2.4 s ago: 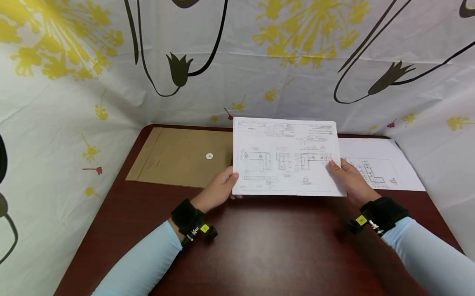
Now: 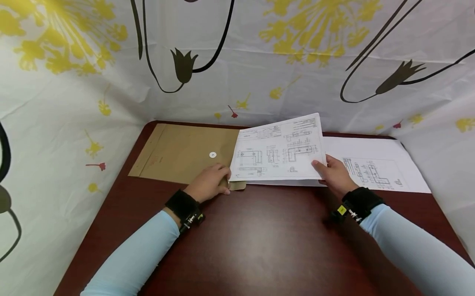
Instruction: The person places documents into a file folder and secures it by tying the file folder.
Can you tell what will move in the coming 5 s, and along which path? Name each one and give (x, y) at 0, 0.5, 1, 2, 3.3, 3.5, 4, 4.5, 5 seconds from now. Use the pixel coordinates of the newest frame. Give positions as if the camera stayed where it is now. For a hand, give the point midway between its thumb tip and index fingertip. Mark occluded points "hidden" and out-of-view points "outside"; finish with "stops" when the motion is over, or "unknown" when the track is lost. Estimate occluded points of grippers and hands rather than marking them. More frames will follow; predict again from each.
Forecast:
white sheets with multi-view technical drawing: (278, 152) (271, 154) (260, 157) (257, 158) (245, 157) stops
left hand: (232, 187) (233, 187) (234, 186) (233, 188) (233, 187) (232, 187) (235, 183) (233, 178) (232, 177)
right hand: (317, 157) (308, 162) (286, 169) (289, 169) (258, 165) (259, 168) (259, 168) (257, 167) (255, 167)

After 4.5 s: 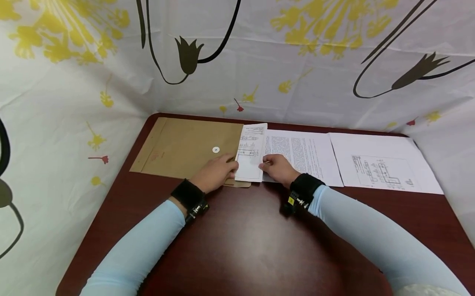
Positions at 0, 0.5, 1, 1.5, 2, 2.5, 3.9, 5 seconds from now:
white sheets with multi-view technical drawing: (251, 153) (249, 152) (252, 153) (247, 153) (244, 149) (244, 143) hidden hidden
right hand: (263, 164) (261, 164) (263, 165) (252, 169) (247, 167) (243, 162) (349, 165) (364, 182)

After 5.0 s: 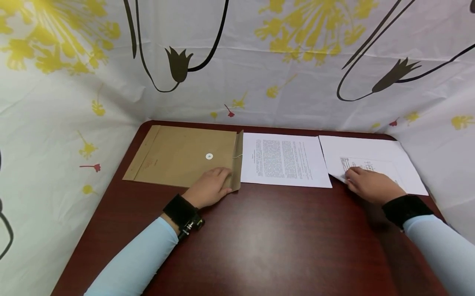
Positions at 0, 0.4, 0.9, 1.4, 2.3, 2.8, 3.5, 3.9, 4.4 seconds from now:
white sheets with small L-shaped drawing: (371, 164) (368, 163) (368, 164) (367, 164) (348, 167) (335, 170) (325, 172) (327, 174) (333, 177)
right hand: (351, 181) (346, 181) (334, 181) (342, 174) (322, 181) (307, 186) (352, 164) (365, 170) (375, 169)

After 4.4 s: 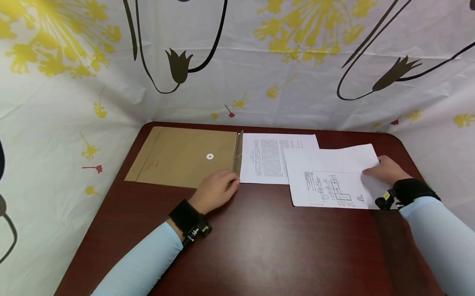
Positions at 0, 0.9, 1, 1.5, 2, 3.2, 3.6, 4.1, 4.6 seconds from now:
white sheets with small L-shaped drawing: (334, 177) (322, 159) (319, 157) (298, 153) (285, 150) (296, 153) (310, 136) (293, 145) (284, 160)
left hand: (241, 184) (252, 184) (255, 186) (265, 174) (245, 156) (250, 155) (260, 167) (256, 165) (238, 159)
right hand: (376, 169) (359, 161) (355, 160) (335, 161) (323, 172) (321, 168) (321, 165) (311, 174) (335, 160)

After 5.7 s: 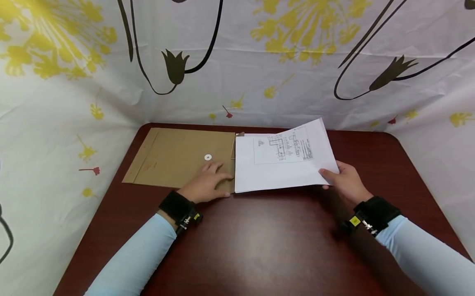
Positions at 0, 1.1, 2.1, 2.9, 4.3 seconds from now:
white sheets with small L-shaped drawing: (283, 161) (275, 153) (273, 155) (270, 154) (264, 158)
right hand: (324, 165) (312, 156) (313, 156) (308, 157) (296, 164)

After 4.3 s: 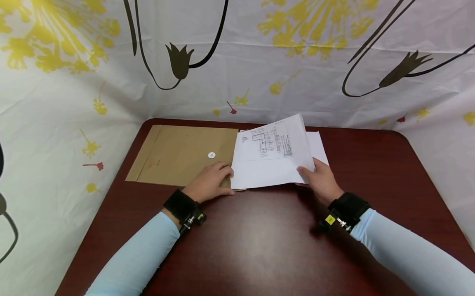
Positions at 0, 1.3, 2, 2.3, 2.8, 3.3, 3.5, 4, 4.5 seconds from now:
white sheets with small L-shaped drawing: (269, 156) (262, 159) (254, 160) (251, 160) (245, 159) (239, 159) (237, 159) hidden hidden
white sheets of printed text: (316, 148) (316, 148) (316, 148) (316, 148) (316, 148) (316, 148) (316, 148) (316, 148) (290, 154)
right hand: (302, 162) (296, 172) (278, 172) (275, 170) (259, 169) (248, 172) (245, 172) (246, 169) (287, 173)

